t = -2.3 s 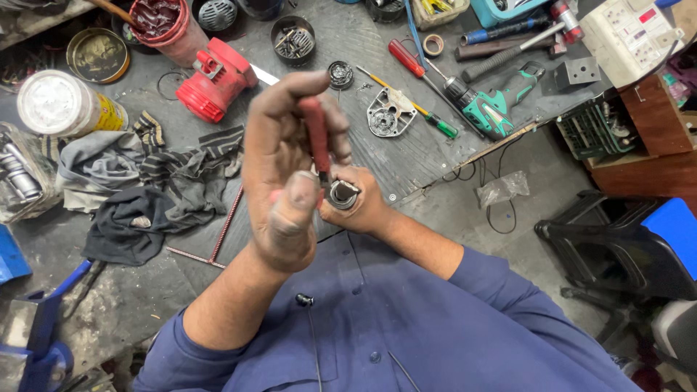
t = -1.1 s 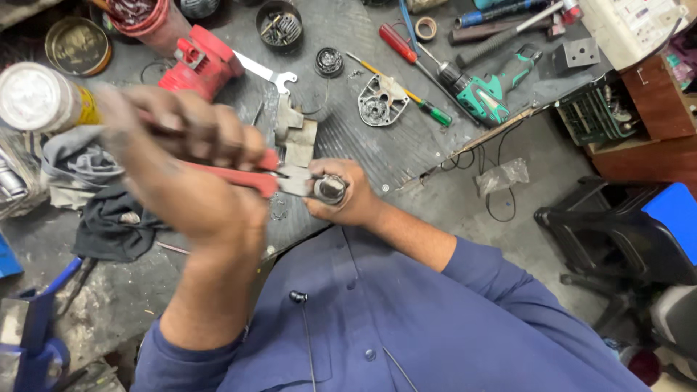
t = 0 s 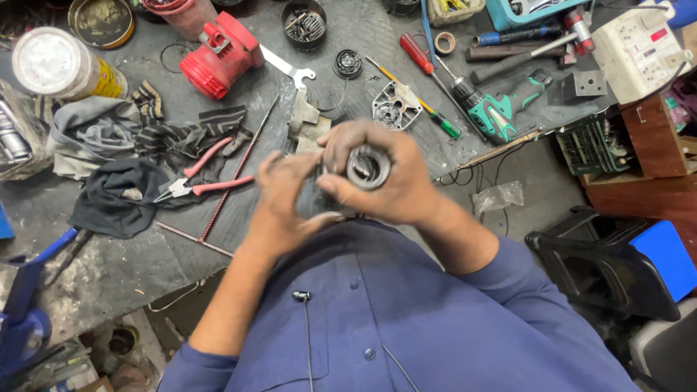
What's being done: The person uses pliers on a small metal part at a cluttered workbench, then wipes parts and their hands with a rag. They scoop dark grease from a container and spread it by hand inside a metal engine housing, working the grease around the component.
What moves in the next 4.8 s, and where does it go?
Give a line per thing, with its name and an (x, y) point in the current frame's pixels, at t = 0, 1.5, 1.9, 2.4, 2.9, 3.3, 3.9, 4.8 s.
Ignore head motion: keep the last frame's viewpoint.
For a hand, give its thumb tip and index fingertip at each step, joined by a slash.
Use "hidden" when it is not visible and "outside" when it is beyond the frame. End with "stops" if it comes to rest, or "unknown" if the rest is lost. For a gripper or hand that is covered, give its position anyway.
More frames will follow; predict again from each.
steel barrel with chisel bit: (310, 185) (339, 181) (341, 183) (322, 182) (387, 150) (388, 161) (386, 178) (392, 159)
short metal sleeve: (368, 167) hidden (355, 37) stops
left hand: (336, 216)/(313, 156) (346, 191)/(333, 166) (349, 190)/(332, 167) (322, 198)/(303, 180) (316, 202)/(322, 193) (343, 191)/(347, 181) (378, 181)/(381, 181) (376, 169)/(369, 153)

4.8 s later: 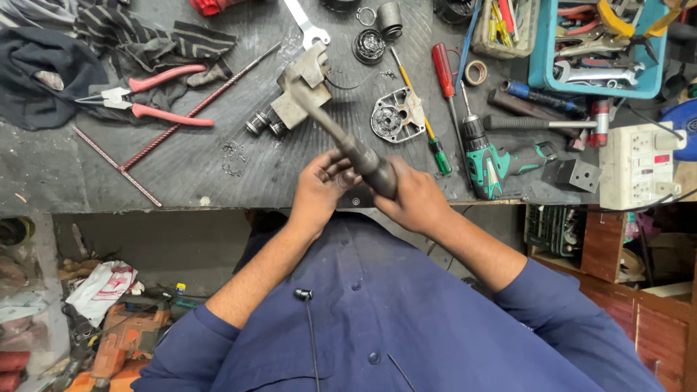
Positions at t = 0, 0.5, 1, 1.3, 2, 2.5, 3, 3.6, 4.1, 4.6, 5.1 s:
steel barrel with chisel bit: (372, 169) (366, 177) (377, 179) (370, 178) (388, 170) (412, 163) (415, 161) (414, 156) (402, 137) (369, 173) (348, 166)
left hand: (351, 172)/(352, 152) (334, 166)/(333, 153) (282, 166)/(303, 145) (303, 189)/(334, 161) (304, 190)/(302, 171) (316, 174)/(309, 168) (333, 160)/(335, 148) (439, 49)/(437, 48) (373, 133)/(377, 122) (274, 163)/(277, 151) (270, 176)/(274, 163)
right hand: (373, 197)/(385, 163) (378, 208)/(382, 171) (380, 191)/(389, 163) (351, 186)/(365, 159) (373, 178)/(387, 157) (384, 171)/(396, 161) (385, 170)/(397, 158) (386, 168)/(396, 161) (386, 175)/(400, 144) (364, 201)/(386, 155) (351, 202)/(362, 159)

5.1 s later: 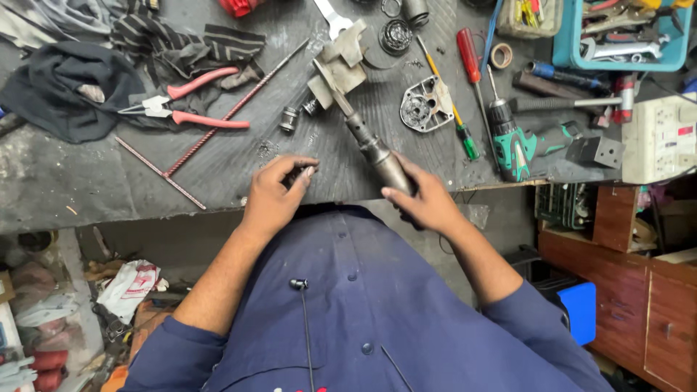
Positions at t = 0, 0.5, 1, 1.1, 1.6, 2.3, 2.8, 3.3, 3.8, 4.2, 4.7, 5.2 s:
steel barrel with chisel bit: (381, 159) (477, 162) (525, 198) (503, 203) (420, 183) (415, 172) (413, 177) (407, 181) (410, 176) (422, 164) (403, 163) (266, 164)
left hand: (310, 173)/(313, 161) (339, 187)/(342, 175) (394, 201)/(393, 176) (410, 202)/(408, 171) (386, 169)/(385, 170) (378, 157)/(383, 160) (366, 154)/(372, 138) (378, 154)/(372, 151) (384, 151)/(372, 148) (369, 142)/(367, 132) (330, 136)/(336, 146) (197, 142)/(213, 141)
right hand: (387, 193)/(395, 151) (466, 194)/(435, 167) (497, 201)/(468, 203) (468, 204)/(441, 206) (394, 187)/(382, 188) (388, 179)/(377, 180) (389, 198)/(384, 164) (382, 203)/(395, 164) (383, 197)/(399, 162) (391, 189)/(406, 154) (399, 187)/(403, 154) (365, 189)/(379, 153)

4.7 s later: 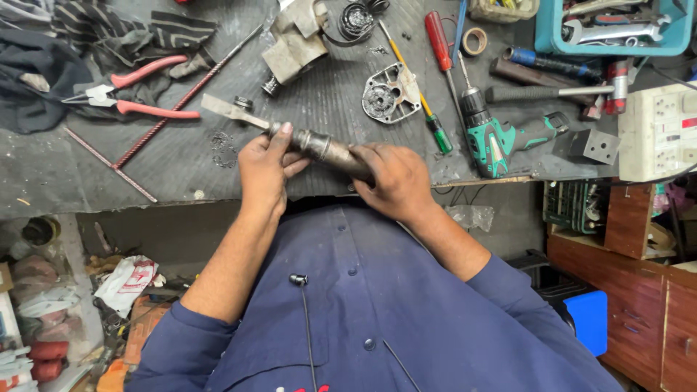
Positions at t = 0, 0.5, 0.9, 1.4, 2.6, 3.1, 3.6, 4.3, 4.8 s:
steel barrel with chisel bit: (327, 150) (208, 153) (20, 120) outside (5, 54) stops
small grooved metal piston: (243, 105) (243, 105) (243, 105) (243, 105) (245, 108) (270, 134) (287, 156) (288, 156) (296, 148)
dark blue-black rag: (39, 82) (39, 82) (39, 82) (39, 82) (16, 88) outside (94, 125) outside outside
grey rag: (124, 65) (124, 65) (124, 65) (124, 65) (124, 65) (124, 65) (124, 65) (116, 58) outside
left hand: (284, 127)/(293, 138) (139, 132)/(161, 132) outside outside/(16, 117) outside outside outside/(49, 100) (88, 55)/(96, 45) outside
right hand: (357, 182)/(356, 146) (319, 183)/(329, 144) (294, 179)/(299, 149) (278, 194)/(283, 170) (231, 112)/(261, 112) (258, 141)/(272, 125) (278, 165)/(286, 148) (277, 164)/(285, 147) (282, 157)/(294, 143)

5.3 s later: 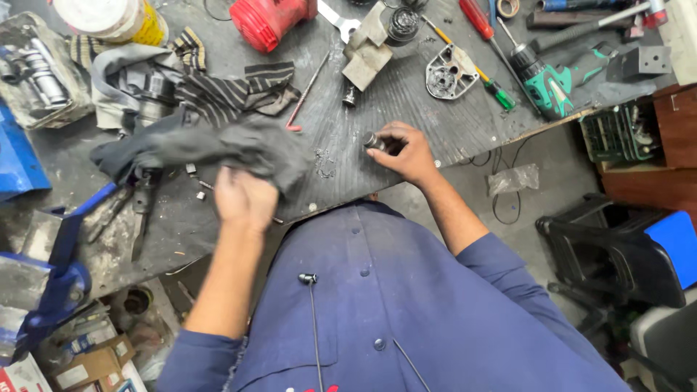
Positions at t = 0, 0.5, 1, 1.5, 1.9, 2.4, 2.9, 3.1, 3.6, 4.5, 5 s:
small grooved metal piston: (380, 143) (377, 156) (397, 146) (412, 146) hidden hidden hidden hidden hidden hidden hidden
grey rag: (240, 149) (299, 172) (356, 163) (404, 152) (408, 156) (402, 155) (387, 147) (386, 149) (373, 126) (405, 111) (415, 116)
left hand: (209, 145)/(229, 121) (320, 160)/(324, 124) (379, 153)/(376, 138) (402, 152)/(404, 137) (423, 155)/(421, 130) (397, 153)/(393, 138) (401, 143)/(392, 130) (395, 137)/(392, 125) (374, 123)/(371, 113) (393, 129)/(388, 107) (405, 131)/(398, 106)
right hand: (372, 154)/(377, 139) (374, 169)/(374, 150) (395, 158)/(390, 131) (473, 118)/(451, 113) (425, 144)/(424, 124) (419, 160)/(421, 132) (414, 143)/(407, 129) (409, 140)/(410, 134) (411, 129)/(408, 117) (410, 117)/(416, 99) (414, 121)/(418, 99)

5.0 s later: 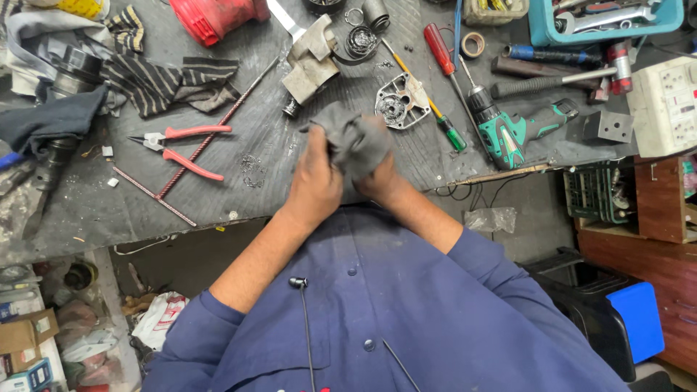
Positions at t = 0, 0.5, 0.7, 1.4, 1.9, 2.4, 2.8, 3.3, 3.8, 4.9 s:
small grooved metal piston: hidden hidden hidden hidden (311, 127) (273, 143) (274, 152) (286, 168) (315, 145) hidden
grey rag: (348, 139) (347, 139) (334, 107) (357, 117) (341, 123) (300, 126) (305, 142) (311, 165) (317, 141) (338, 149)
left hand: (335, 153)/(329, 126) (343, 144)/(331, 123) (332, 139)/(330, 127) (312, 130)/(315, 112) (318, 134)/(308, 112) (276, 130)/(271, 113) (277, 145)/(283, 138) (288, 148)/(289, 144) (272, 144)/(252, 103) (320, 170)/(323, 144)
right hand: (345, 145)/(345, 123) (354, 137)/(350, 120) (355, 121)/(344, 118) (349, 134)/(360, 112) (328, 133)/(328, 118) (282, 153)/(290, 124) (286, 160)/(296, 141) (296, 184)/(310, 158) (321, 166)/(330, 138) (334, 162)/(326, 145)

